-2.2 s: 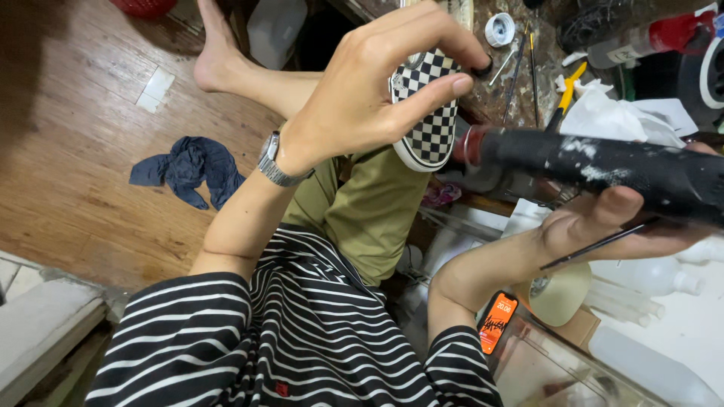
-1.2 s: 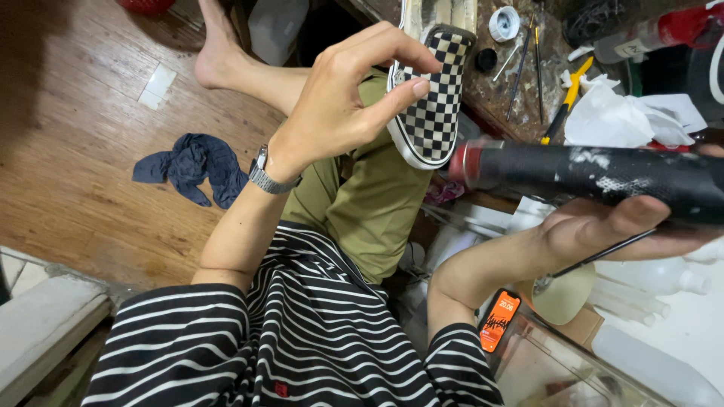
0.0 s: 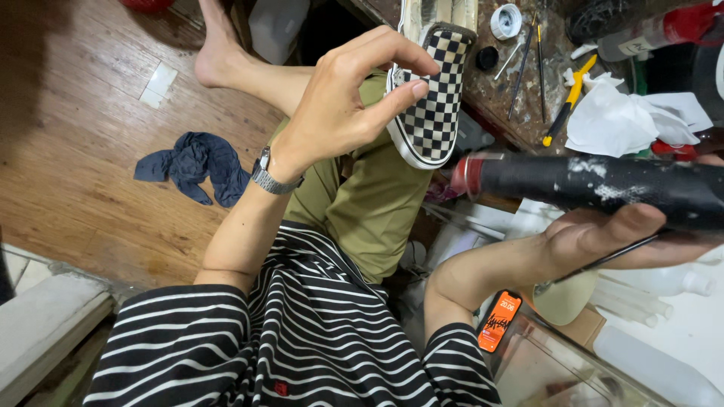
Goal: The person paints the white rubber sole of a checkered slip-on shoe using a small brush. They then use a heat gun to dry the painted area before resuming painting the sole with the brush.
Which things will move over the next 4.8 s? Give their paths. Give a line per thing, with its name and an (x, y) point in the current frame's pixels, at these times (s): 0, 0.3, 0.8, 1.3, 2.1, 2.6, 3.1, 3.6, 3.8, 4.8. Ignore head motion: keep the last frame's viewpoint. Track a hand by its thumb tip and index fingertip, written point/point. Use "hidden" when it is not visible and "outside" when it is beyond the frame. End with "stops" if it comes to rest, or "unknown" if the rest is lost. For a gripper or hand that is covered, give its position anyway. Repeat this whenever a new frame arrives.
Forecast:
black heat gun with red nozzle: (597, 187) (605, 176) (603, 190) (609, 175) (630, 137) (604, 127) (601, 119) stops
thin black paintbrush with gold ferrule: (609, 257) (608, 253) (609, 263) (608, 254) (687, 177) (653, 129) (652, 156) (506, 215) (502, 220) (448, 217)
left hand: (425, 79)/(429, 76) (426, 80)/(430, 77) (422, 76)/(429, 72) (425, 77)/(430, 74) (393, 72)/(399, 63) (355, 81)/(356, 73) (359, 108)/(363, 95) (371, 348)/(503, 378) (366, 338)/(491, 376) (501, 345)/(480, 331)
right hand: (650, 210)/outside (634, 203)/outside (652, 213)/outside (635, 203)/outside (721, 124)/outside (651, 98)/(670, 111) (673, 119)/(685, 107) (529, 189)/(524, 166) (525, 197)/(519, 173) (474, 198)/(469, 185)

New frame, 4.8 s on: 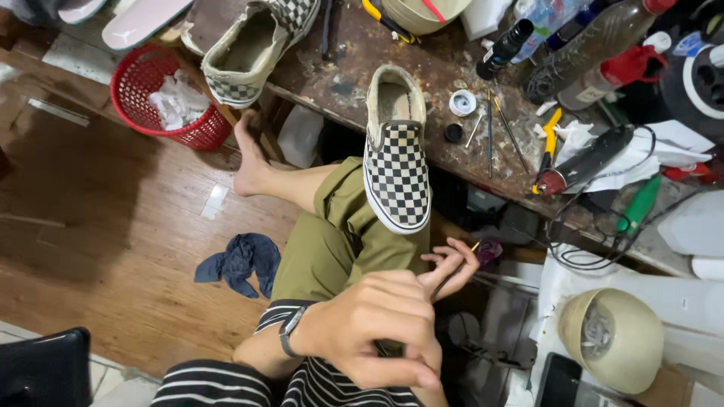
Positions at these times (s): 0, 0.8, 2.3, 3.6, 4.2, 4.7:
checkered slip-on shoe: (397, 149) (397, 149) outside outside outside outside
thin black paintbrush with gold ferrule: (449, 275) (411, 245) (428, 312) outside outside outside
left hand: (436, 380)/(431, 373) (325, 166)/(358, 154) (343, 347)/(388, 305) (356, 317)/(414, 342) (363, 317)/(414, 348) (360, 316)/(412, 348)
right hand: (467, 252)/(463, 241) (369, 221)/(443, 195) (437, 339)/(402, 309) (467, 395)/(453, 378) outside/(428, 401) outside/(428, 398)

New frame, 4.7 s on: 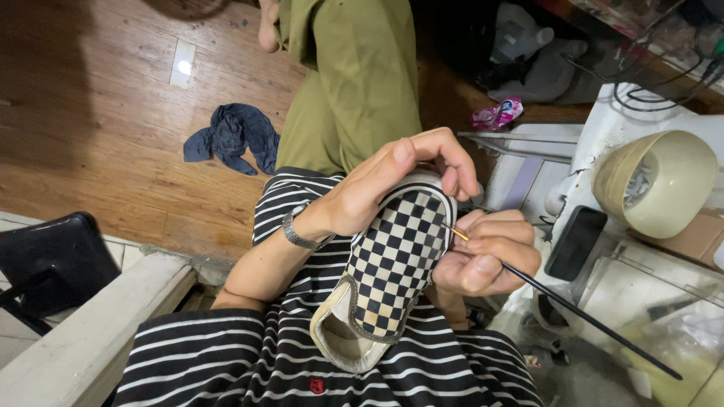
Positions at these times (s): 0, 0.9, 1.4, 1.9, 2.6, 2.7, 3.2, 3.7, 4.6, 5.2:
checkered slip-on shoe: (386, 271) (369, 281) (365, 252) (364, 254) (381, 237) (385, 241) (393, 260) (392, 257) (392, 256) (388, 261)
thin black paintbrush with gold ferrule: (554, 297) outside hidden hidden hidden (546, 253) (555, 282) (549, 282) (546, 283) (537, 277)
left hand: (410, 142)/(473, 189) (388, 136)/(456, 182) (383, 107)/(453, 156) (383, 110)/(450, 157) (403, 104)/(454, 153) (406, 111)/(455, 159) (416, 135)/(459, 176) (412, 132)/(459, 174) (417, 133)/(461, 175) (435, 153)/(471, 177)
right hand: (487, 259)/(472, 249) outside outside outside (546, 224)/(515, 206) (522, 242)/(497, 227) (503, 240)/(480, 233) (494, 236)/(474, 230) (496, 242)/(476, 235) (485, 244)/(467, 232)

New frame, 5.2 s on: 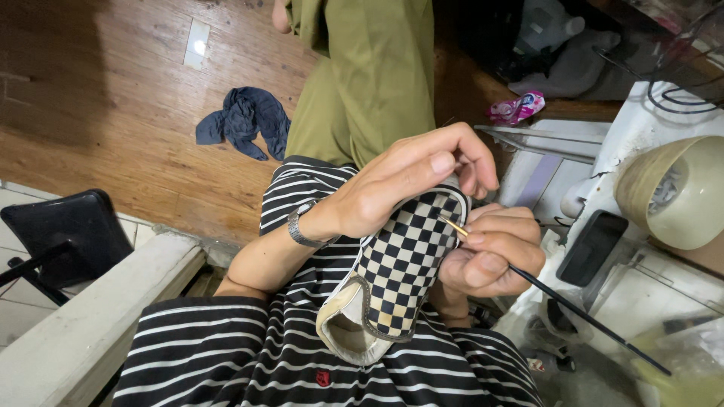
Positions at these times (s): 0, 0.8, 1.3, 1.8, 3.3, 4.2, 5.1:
left hand: (451, 160)/(488, 184) (443, 151)/(485, 186) stops

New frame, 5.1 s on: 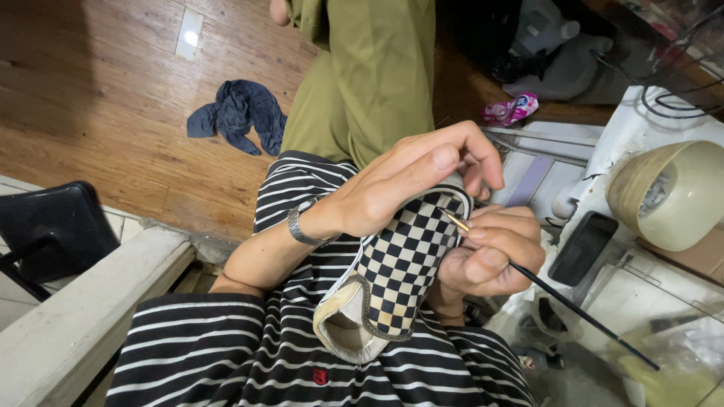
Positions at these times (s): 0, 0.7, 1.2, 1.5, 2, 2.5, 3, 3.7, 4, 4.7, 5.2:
thin black paintbrush with gold ferrule: (546, 287) (549, 289) (551, 291) (546, 286) (545, 287) (548, 288) (552, 290) (557, 294) (559, 297) (561, 301) (555, 298)

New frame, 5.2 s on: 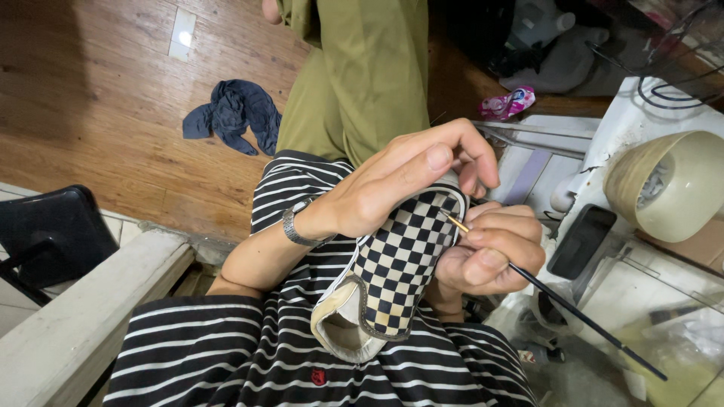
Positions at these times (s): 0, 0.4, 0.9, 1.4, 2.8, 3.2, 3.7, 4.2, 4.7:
checkered slip-on shoe: (391, 270) (392, 270) (392, 271) (393, 269) (392, 262) (394, 261) (400, 262) (385, 265) (375, 267)
thin black paintbrush with gold ferrule: (551, 294) (553, 294) (550, 293) (591, 275) (550, 268) (548, 273) (559, 284) (576, 241) (571, 177)
left hand: (446, 153)/(489, 184) (446, 153)/(489, 184) (448, 153)/(490, 184) (440, 143)/(485, 173) (439, 143)/(490, 175) (443, 140)/(489, 175) (448, 141)/(495, 176) (428, 144)/(471, 155) (423, 149)/(461, 150)
right hand: (499, 251)/(481, 236) (495, 252)/(474, 238) (492, 253)/(472, 237) (574, 263)/(545, 243) (544, 266)/(565, 259) (496, 262)/(504, 271) (514, 274)/(555, 271) (604, 268)/(639, 212) (571, 161)/(597, 142)

